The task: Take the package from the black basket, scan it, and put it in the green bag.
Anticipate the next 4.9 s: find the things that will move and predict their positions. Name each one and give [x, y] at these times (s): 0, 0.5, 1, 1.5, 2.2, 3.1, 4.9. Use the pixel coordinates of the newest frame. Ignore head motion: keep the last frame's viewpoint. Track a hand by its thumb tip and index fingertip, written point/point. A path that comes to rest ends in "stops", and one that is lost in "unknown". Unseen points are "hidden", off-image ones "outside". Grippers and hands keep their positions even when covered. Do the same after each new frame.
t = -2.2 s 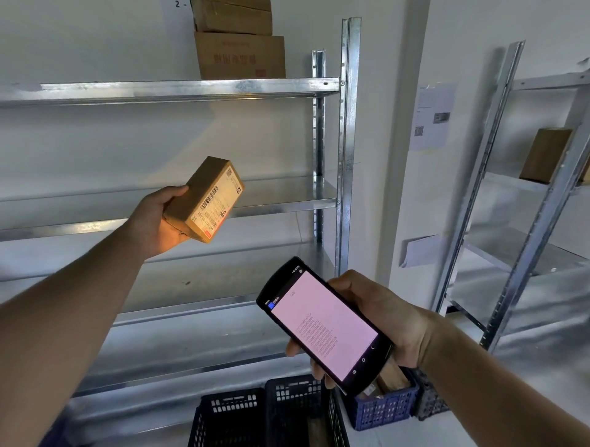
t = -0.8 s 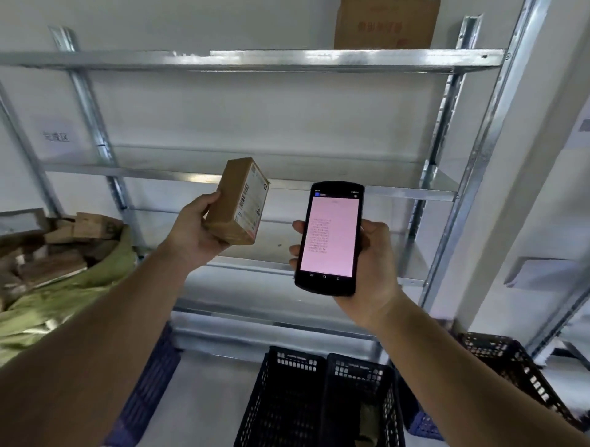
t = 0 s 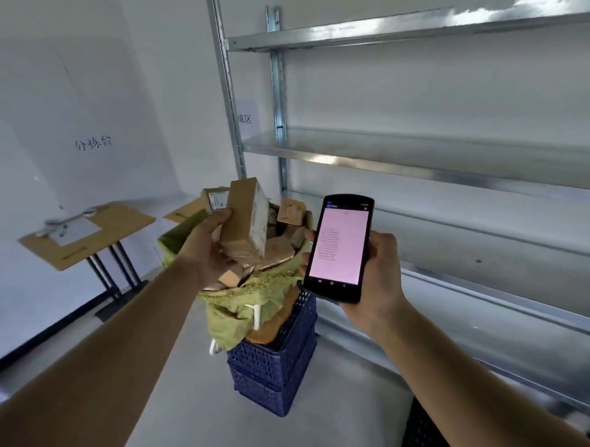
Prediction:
black handheld scanner with pink screen: [338, 247] [278, 209] [280, 207] [284, 218] [379, 326] outside hidden
slim cardboard box with barcode label: [245, 221] [224, 209] [258, 222] [270, 236] [270, 236] hidden hidden
left hand: [232, 215]/[238, 218] [220, 199]/[219, 207] [256, 213]/[254, 215] [258, 200]/[260, 204] [346, 252]/[358, 266] outside unknown
right hand: [358, 236]/[324, 229] [293, 199]/[274, 198] [291, 202]/[275, 200] [294, 213]/[285, 211] [407, 332]/[381, 311] outside unknown

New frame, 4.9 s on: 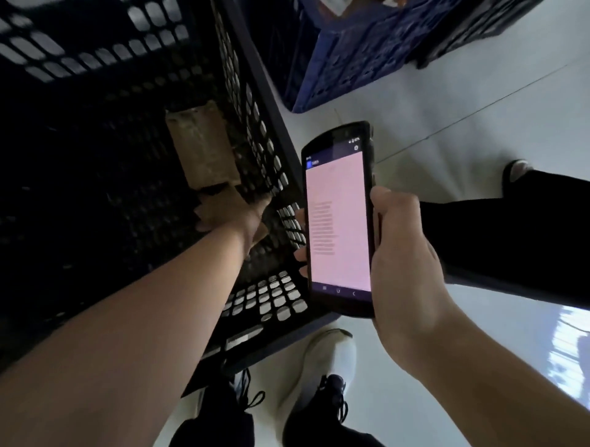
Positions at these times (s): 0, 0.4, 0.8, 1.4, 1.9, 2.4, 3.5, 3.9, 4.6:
yellow-taped box with handwritten characters: [242, 218] [230, 223] [184, 217] outside hidden hidden hidden hidden hidden

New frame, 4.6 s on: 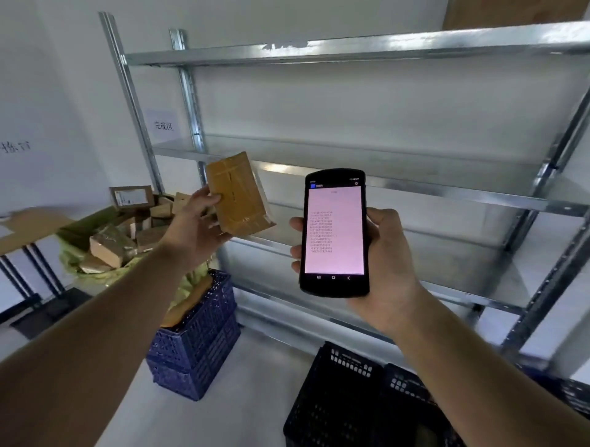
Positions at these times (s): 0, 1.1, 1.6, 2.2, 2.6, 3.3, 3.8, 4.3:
black handheld scanner with pink screen: [335, 232] [147, 203] [164, 190] [155, 198] [158, 210] [219, 308] [341, 366] [451, 432]
yellow-taped box with handwritten characters: [239, 195] [96, 203] [140, 209] [136, 207] [124, 198] hidden hidden hidden
left hand: [223, 199]/[224, 188] [80, 198]/[80, 200] [134, 202]/[135, 202] [150, 194]/[155, 193] [155, 187]/[163, 192] [231, 261]/[244, 264] [341, 309]/[349, 319] [424, 367]/[424, 370]
right hand: [359, 212]/[313, 205] [158, 192]/[142, 193] [171, 183]/[159, 184] [162, 192]/[157, 193] [167, 205]/[163, 205] [230, 310]/[223, 301] [357, 371]/[346, 359] [475, 440]/[450, 420]

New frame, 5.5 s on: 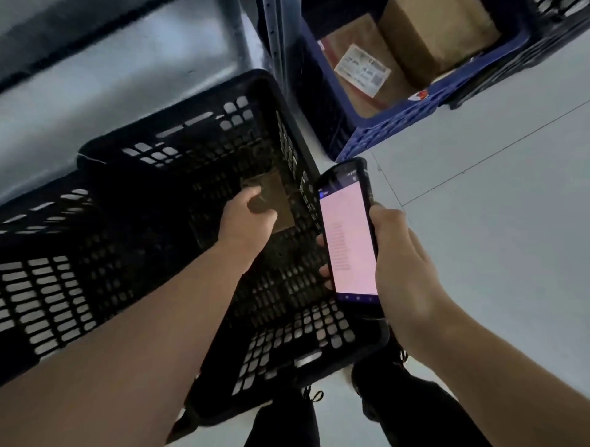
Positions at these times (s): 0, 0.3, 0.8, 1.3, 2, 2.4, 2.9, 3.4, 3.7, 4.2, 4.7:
black handheld scanner with pink screen: [350, 240] [337, 225] [333, 238] outside hidden hidden hidden hidden hidden hidden hidden
cardboard box marked 7786: [270, 201] [274, 203] [265, 225] [201, 237] hidden hidden hidden hidden hidden hidden hidden
left hand: [274, 211]/[265, 188] [293, 226]/[275, 172] [269, 205]/[242, 214] [142, 222]/[175, 253] unknown
right hand: [362, 202]/[331, 218] [346, 197]/[325, 204] [349, 213]/[317, 227] outside/[306, 423] unknown

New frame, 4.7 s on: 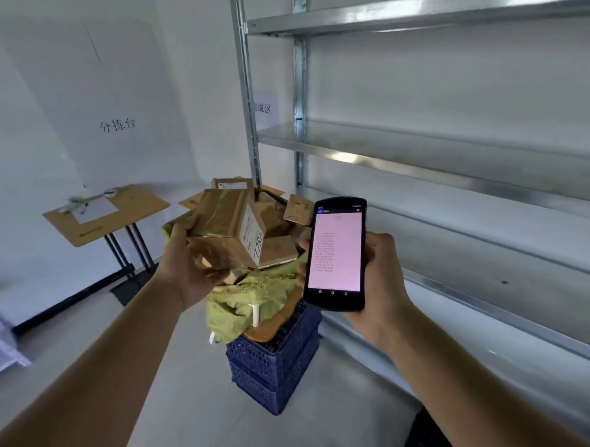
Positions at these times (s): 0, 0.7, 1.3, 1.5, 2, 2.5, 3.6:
black handheld scanner with pink screen: [336, 253] [256, 196] [249, 202] [247, 202] [278, 196] [399, 203] [554, 172]
cardboard box marked 7786: [227, 228] [207, 193] [207, 216] [206, 217] hidden hidden hidden
left hand: [202, 219]/[222, 230] [206, 185]/[201, 195] [221, 198]/[220, 204] [226, 192]/[229, 193] [272, 179]/[276, 184] [380, 187]/[393, 187] [520, 167]/[536, 165]
right hand: [358, 238]/[322, 232] [269, 183]/[253, 184] [261, 193]/[250, 194] [259, 192]/[250, 194] [300, 186]/[285, 189] [429, 200]/[403, 198] [588, 166]/[567, 169]

